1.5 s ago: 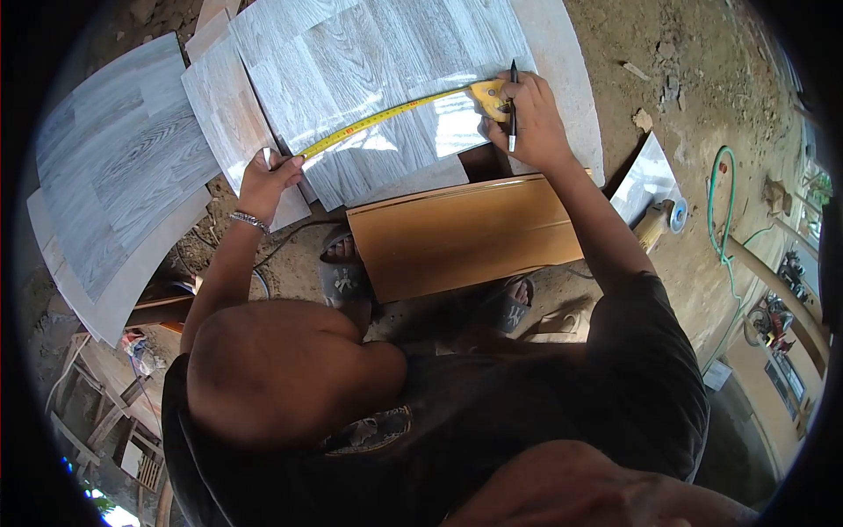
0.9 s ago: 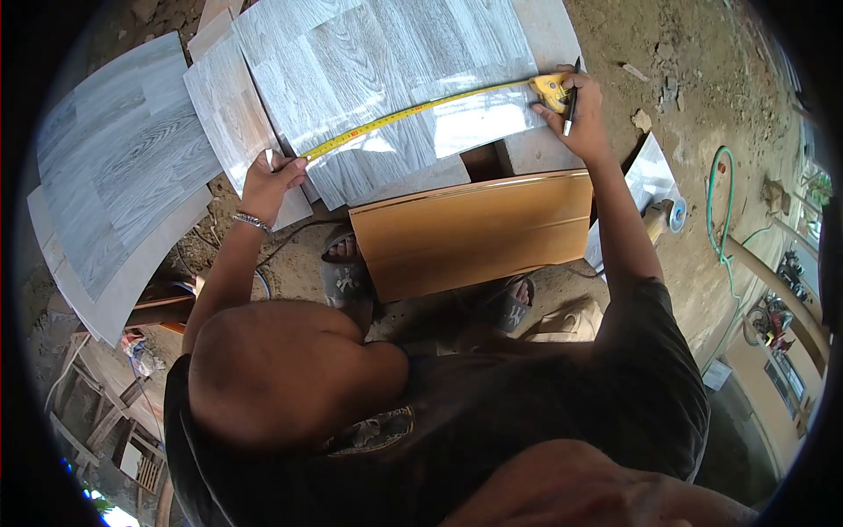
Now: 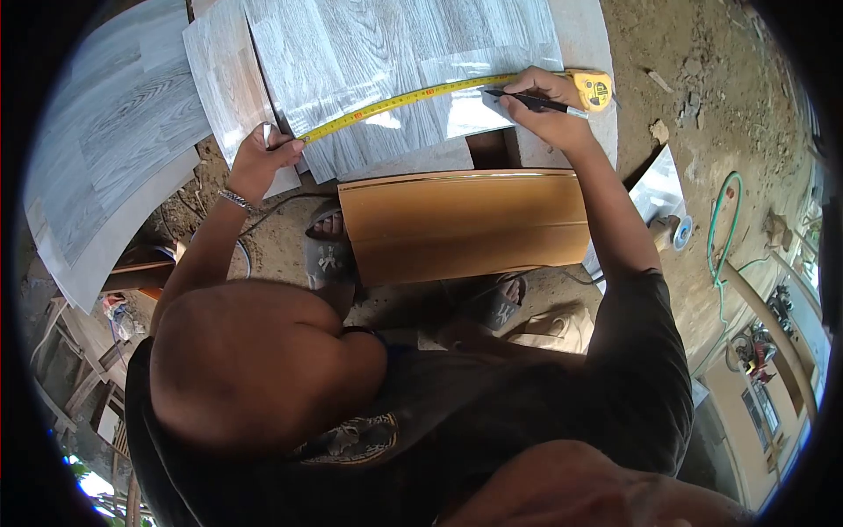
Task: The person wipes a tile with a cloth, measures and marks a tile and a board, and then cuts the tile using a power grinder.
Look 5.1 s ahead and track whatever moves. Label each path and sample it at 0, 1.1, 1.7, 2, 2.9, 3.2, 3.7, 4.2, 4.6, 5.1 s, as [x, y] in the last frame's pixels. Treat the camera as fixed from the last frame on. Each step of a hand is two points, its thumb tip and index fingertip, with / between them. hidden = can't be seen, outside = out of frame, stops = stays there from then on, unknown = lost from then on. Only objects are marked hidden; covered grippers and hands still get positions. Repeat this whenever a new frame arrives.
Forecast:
yellow tape measure: [590, 90] [590, 88] [589, 87] [591, 70] outside outside outside outside outside outside
black marker with white end: [537, 101] [537, 97] [624, 104] [611, 77] outside outside outside outside outside outside
white marker cap: [266, 134] [265, 133] [262, 129] [258, 124] [215, 11] stops
left hand: [299, 141]/[279, 142] [295, 140]/[276, 143] [294, 134]/[273, 137] [292, 127]/[267, 132] outside/[228, 12] [250, 1]/[225, 16] stops
right hand: [503, 101]/[507, 97] [498, 93]/[511, 97] [590, 104]/[613, 81] [579, 83]/[598, 55] outside outside outside outside outside outside

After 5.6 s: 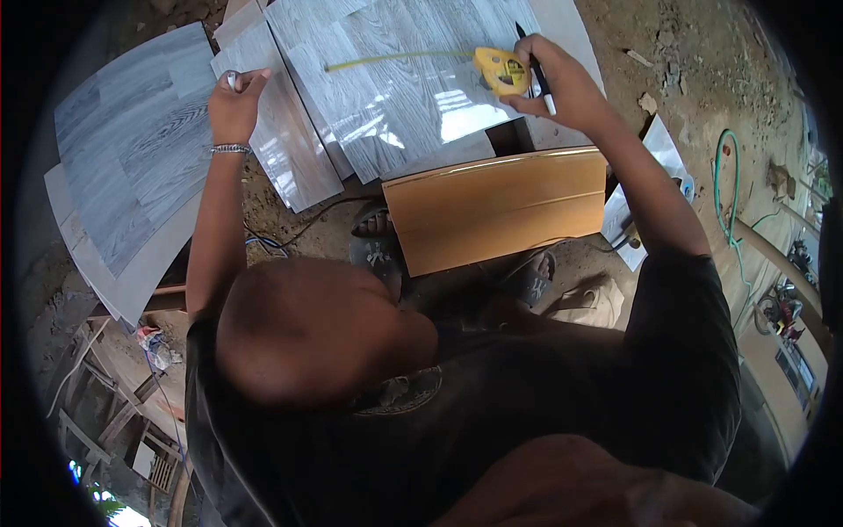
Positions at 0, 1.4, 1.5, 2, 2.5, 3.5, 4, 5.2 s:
yellow tape measure: [502, 71] [455, 296] stops
black marker with white end: [537, 71] [410, 233] [409, 245] [518, 250] [601, 206] [462, 198] [477, 181] [500, 149]
white marker cap: [233, 80] [380, 225] [383, 232] hidden hidden hidden hidden hidden
orange wood-grain board: [498, 207] [498, 207] [498, 207] [498, 208] [493, 204] [326, 46] [369, 59] [392, 57]
left hand: [264, 68]/[251, 89] [388, 233]/[392, 221] [394, 246]/[393, 245] [402, 195]/[391, 178] [401, 230]/[401, 226] [328, 154]/[336, 140] [298, 132]/[294, 135] outside
right hand: [513, 98]/[527, 63] [413, 246]/[434, 246] [415, 256]/[433, 254] [506, 238]/[491, 256] [605, 183]/[601, 204] [449, 192]/[442, 194] [467, 164]/[457, 177] [497, 133]/[481, 153]

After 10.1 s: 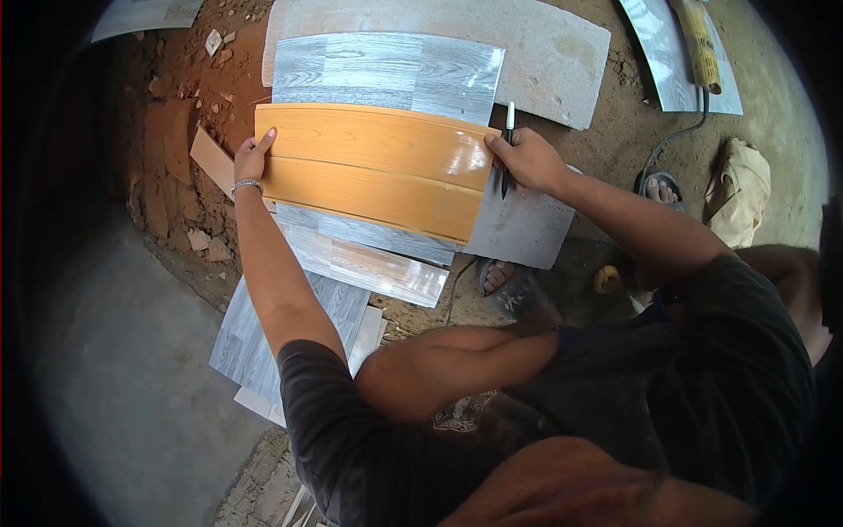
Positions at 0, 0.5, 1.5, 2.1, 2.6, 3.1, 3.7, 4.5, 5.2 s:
black marker with white end: [508, 148] [509, 148] [507, 147] [505, 146] [516, 141] [290, 74] [273, 94] [278, 96] [446, 111]
orange wood-grain board: [374, 166] [372, 166] [375, 166] [377, 168] [380, 163] [386, 150] stops
left hand: [274, 128]/[270, 141] [275, 127]/[270, 142] [360, 142]/[292, 120] [380, 146]/[310, 118] [399, 149]/[316, 118] stops
right hand: [489, 139]/[506, 168] [490, 139]/[506, 169] [488, 138]/[507, 170] [489, 138]/[506, 168] [496, 132]/[512, 152] [278, 85]/[275, 86] [265, 104]/[264, 102] [273, 106]/[271, 103] [437, 119]/[428, 113]

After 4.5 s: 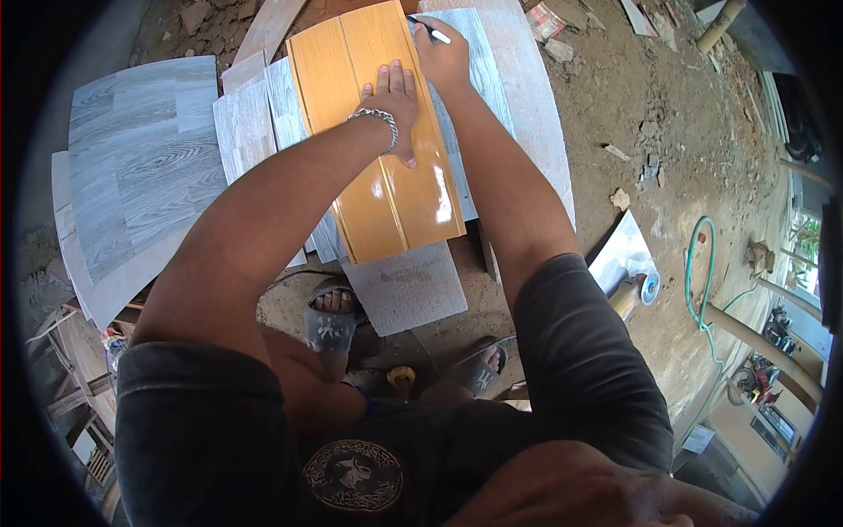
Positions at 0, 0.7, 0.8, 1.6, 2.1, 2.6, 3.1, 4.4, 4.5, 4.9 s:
black marker with white end: [428, 29] [476, 194] [480, 212] [556, 359] [614, 413] [614, 423] [608, 433] [617, 520] [614, 524] [600, 512]
orange wood-grain board: [374, 134] [374, 134] [374, 134] [378, 129] [374, 113] [270, 98] [176, 145] [230, 147] stops
left hand: [408, 162]/[405, 70] [407, 159]/[408, 70] [407, 158]/[408, 69] [417, 173]/[414, 116] [452, 238]/[447, 211] [299, 219]/[285, 192] [136, 242]/[135, 239] [552, 503]/[556, 480] [547, 503]/[557, 476] [549, 510]/[536, 482]
right hand: [417, 27]/[417, 22] [467, 190]/[466, 179] [472, 210]/[471, 199] [544, 363]/[548, 350] [597, 426]/[596, 414] [598, 433]/[593, 424] [590, 441]/[587, 426] outside/[622, 510] outside/[618, 514] outside/[585, 516]

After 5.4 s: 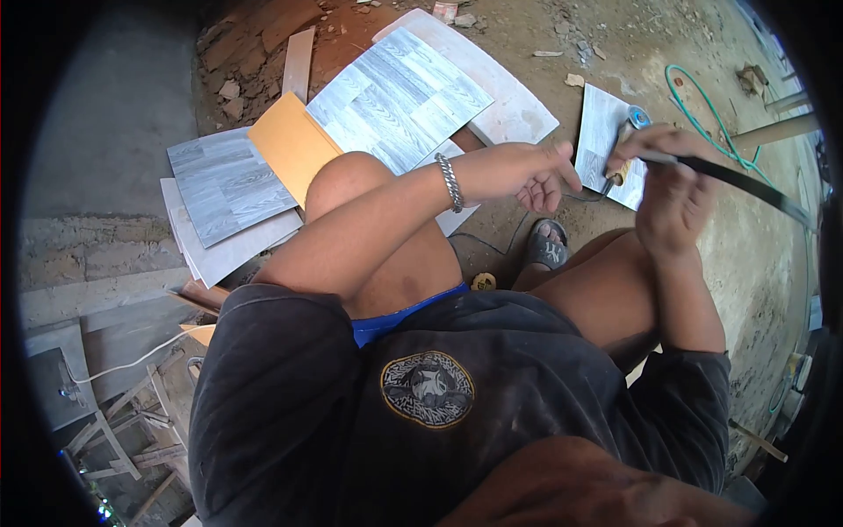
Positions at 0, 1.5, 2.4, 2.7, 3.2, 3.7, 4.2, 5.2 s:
yellow angle grinder: [624, 145] [624, 145] [624, 145] [624, 145] [624, 145] [624, 145] [624, 145] [637, 114]
left hand: [566, 147]/[571, 194] [511, 196]/[496, 182] [371, 166]/[368, 184] [377, 161]/[374, 178] [379, 152]/[378, 167] [375, 137]/[380, 151] [362, 150]/[367, 161] [373, 96]/[367, 91]
right hand: [676, 166]/[657, 137] [717, 250]/[711, 184] [654, 123]/[632, 117] [617, 137]/[604, 120] [631, 100]/[625, 95] [593, 159]/[591, 149] [659, 213]/[655, 197] [620, 120]/[627, 127]

